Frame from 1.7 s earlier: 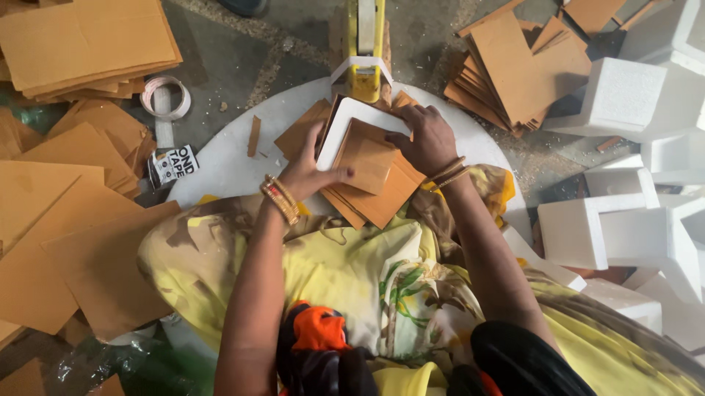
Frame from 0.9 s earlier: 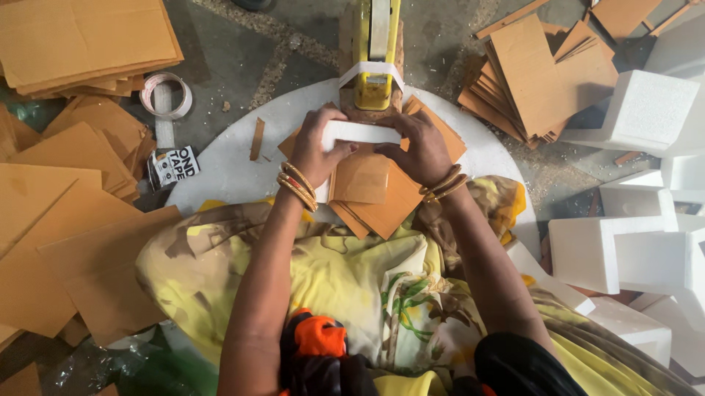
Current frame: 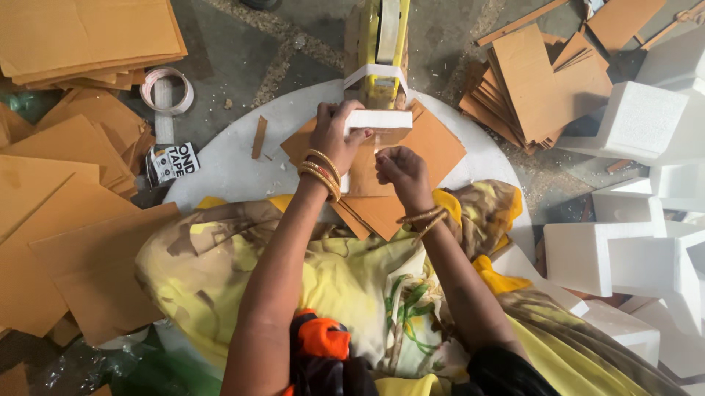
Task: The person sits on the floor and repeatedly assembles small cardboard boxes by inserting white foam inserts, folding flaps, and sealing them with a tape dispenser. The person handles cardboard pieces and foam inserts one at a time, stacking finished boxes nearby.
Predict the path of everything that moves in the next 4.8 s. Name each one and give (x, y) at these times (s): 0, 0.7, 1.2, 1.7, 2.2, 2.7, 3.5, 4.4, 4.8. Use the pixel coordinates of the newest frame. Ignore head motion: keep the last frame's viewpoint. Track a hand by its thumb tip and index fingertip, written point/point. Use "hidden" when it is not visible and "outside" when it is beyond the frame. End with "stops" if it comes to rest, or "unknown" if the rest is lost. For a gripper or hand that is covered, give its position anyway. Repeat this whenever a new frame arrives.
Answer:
foam corner covered with cardboard: (374, 143) (373, 147) (373, 156) (377, 168) (367, 153) (384, 158) (373, 169) (395, 160) (399, 167)
left hand: (369, 132)/(361, 108) (365, 137)/(361, 110) (362, 145)/(361, 117) (364, 185)/(371, 160) (345, 160)/(336, 136) (350, 157)/(334, 128) (346, 156)/(340, 139) (386, 145)/(374, 121) (386, 167)/(374, 125)
right hand: (382, 157)/(381, 158) (416, 121)/(420, 97) (384, 103)/(395, 71) (386, 151)/(417, 97) (404, 153)/(391, 151) (368, 200)/(365, 169) (389, 63)/(384, 70) (386, 191)/(394, 146) (406, 111)/(423, 70)

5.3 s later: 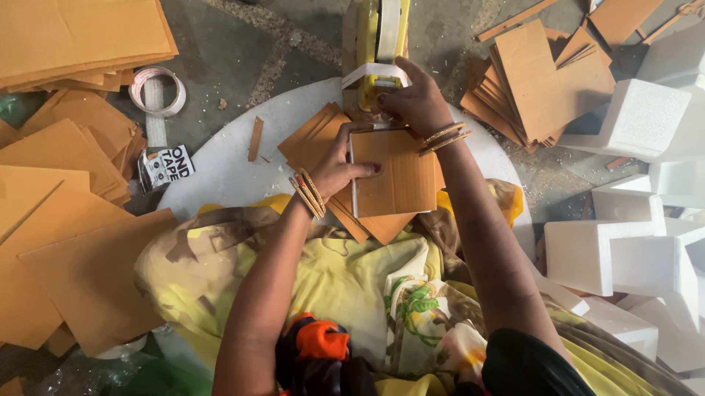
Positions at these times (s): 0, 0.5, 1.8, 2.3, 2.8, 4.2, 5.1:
foam corner covered with cardboard: (392, 172) (400, 189) (398, 193) (406, 207) hidden hidden hidden
white foam corner insert: (634, 122) (634, 122) (634, 122) (634, 122) (634, 122) (624, 140) (606, 157)
L-shaped brown cardboard sheet: hidden hidden (368, 168) (368, 168) (392, 177) (397, 185) (390, 180)
left hand: (378, 171)/(369, 131) (387, 199)/(384, 154) (373, 231)/(375, 152) (328, 203)/(345, 168) (335, 188)/(334, 148) (331, 156)/(323, 149) (319, 145)/(310, 139)
right hand: (385, 101)/(399, 61) (397, 130)/(403, 76) (409, 156)/(402, 140) (428, 182)/(419, 168) outside (587, 145)/(602, 146) (588, 158)/(629, 151)

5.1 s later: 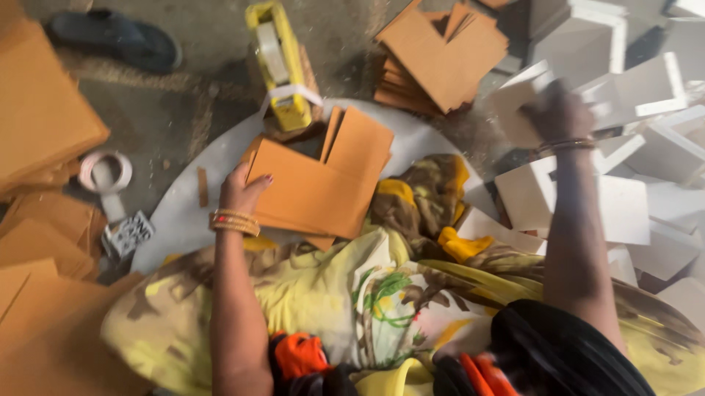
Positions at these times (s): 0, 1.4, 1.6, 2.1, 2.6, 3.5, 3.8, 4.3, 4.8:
white foam corner insert: (529, 105) (344, 185) (352, 181) (342, 190) (336, 190) (316, 193) (319, 200) stops
L-shaped brown cardboard sheet: (322, 185) (287, 179) (289, 176) (319, 152) (313, 155) (315, 152) (315, 162) (320, 156) (325, 151)
left hand: (270, 176)/(261, 174) (281, 169)/(270, 162) (344, 191)/(311, 165) (317, 196)/(297, 159) (315, 196)/(294, 159) (309, 179)/(290, 151) (311, 186)/(294, 162) (313, 184)/(294, 160) (317, 189)/(300, 163)
right hand: (519, 111)/(552, 93) (314, 235)/(321, 206) (315, 232)/(323, 200) (378, 144)/(375, 134) (358, 167)/(364, 137) (330, 185)/(330, 136) (354, 129)/(356, 100) (387, 116)/(392, 91) (425, 99)/(437, 44)

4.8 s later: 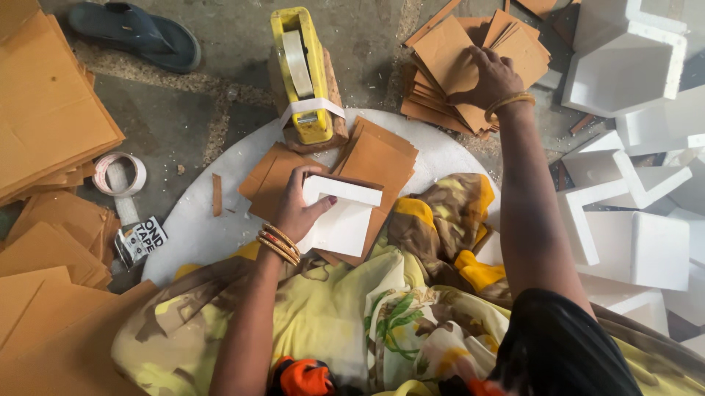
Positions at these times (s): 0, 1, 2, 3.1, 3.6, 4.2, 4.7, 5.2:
white foam corner insert: (339, 212) (339, 213) (327, 185) (330, 188) (338, 186) (325, 176) stops
L-shaped brown cardboard sheet: (348, 180) hidden (329, 163) (345, 163) (346, 165) (328, 152) stops
L-shaped brown cardboard sheet: (476, 68) (387, 161) (360, 209) (348, 207) (348, 214) (341, 207) stops
left hand: (333, 200)/(317, 171) (324, 178)/(311, 158) (328, 182)/(313, 160) (332, 194)/(320, 159) (346, 196)/(316, 162) (326, 179)/(301, 159) stops
right hand: (452, 107)/(471, 49) (452, 151)/(434, 136) (360, 243)/(359, 167) (336, 241)/(332, 197) (328, 241)/(330, 194) (336, 235)/(338, 194) (364, 185)/(379, 156) (336, 208)/(357, 162)

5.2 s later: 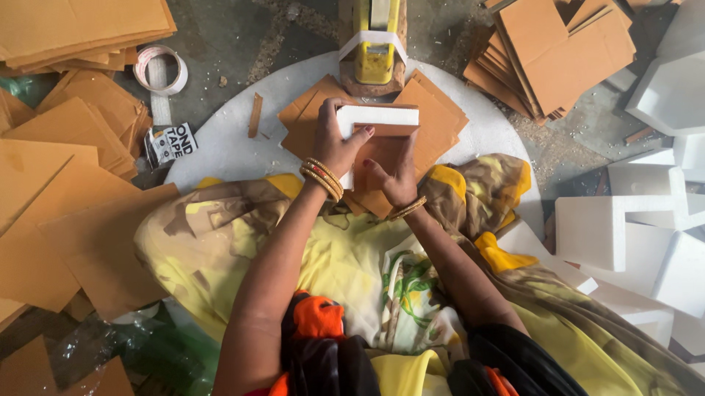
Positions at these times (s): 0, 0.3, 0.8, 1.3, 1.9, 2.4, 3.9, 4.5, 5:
white foam corner insert: (368, 130) (366, 127) (368, 125) (353, 125) (357, 120) (372, 115) (381, 160) (353, 117) (358, 125)
L-shaped brown cardboard sheet: (378, 105) (377, 101) (376, 102) (359, 97) (363, 97) (377, 91) (381, 131) (352, 94) (361, 102)
L-shaped brown cardboard sheet: (383, 156) (381, 154) (383, 151) (374, 150) (377, 149) (384, 145) (386, 180) (371, 143) (362, 163)
left hand: (370, 129)/(346, 104) (370, 125)/(346, 102) (368, 125)/(346, 103) (357, 123)/(331, 105) (362, 121)/(338, 102) (368, 118)/(348, 97) (373, 164)/(360, 136) (344, 131)/(319, 103) (364, 133)/(338, 81)
right hand: (369, 161)/(402, 119) (388, 171)/(418, 137) (348, 191)/(365, 140) (400, 124)/(398, 126) (398, 84)/(394, 93) (389, 118)/(389, 127) (399, 130)/(418, 78) (400, 132)/(404, 124) (379, 135)/(382, 111)

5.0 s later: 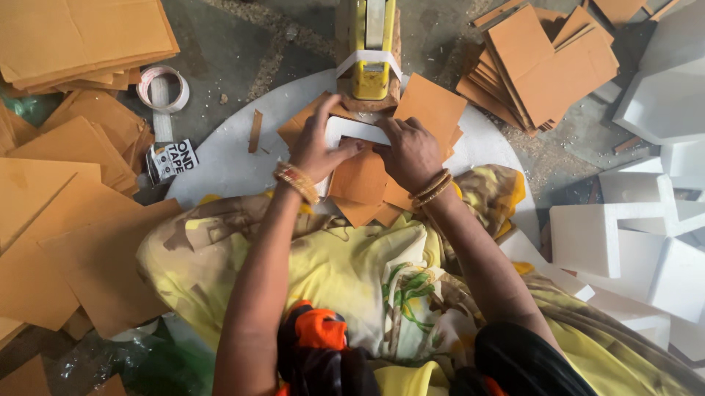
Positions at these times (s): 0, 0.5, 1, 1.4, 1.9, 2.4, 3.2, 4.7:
white foam corner insert: (355, 140) (362, 136) (367, 142) (372, 125) (370, 128) (369, 130) (375, 160) (363, 140)
L-shaped brown cardboard sheet: (358, 118) (366, 117) (375, 122) (377, 105) (375, 110) (374, 111) (367, 135) (370, 121)
L-shaped brown cardboard sheet: (359, 176) (361, 174) (364, 173) (372, 161) (373, 161) (373, 162) (382, 187) (364, 175)
left hand: (361, 147)/(335, 98) (363, 141)/(354, 113) (362, 139)/(354, 114) (371, 126)/(354, 108) (365, 129)/(357, 110) (362, 133)/(354, 110) (363, 167)/(368, 143) (365, 145)/(355, 121)
right hand: (376, 149)/(378, 125) (378, 147)/(383, 125) (379, 50)/(377, 61) (386, 150)/(386, 151) (378, 136)/(388, 137) (401, 97)/(413, 63) (394, 135)/(406, 92) (397, 118)/(395, 105)

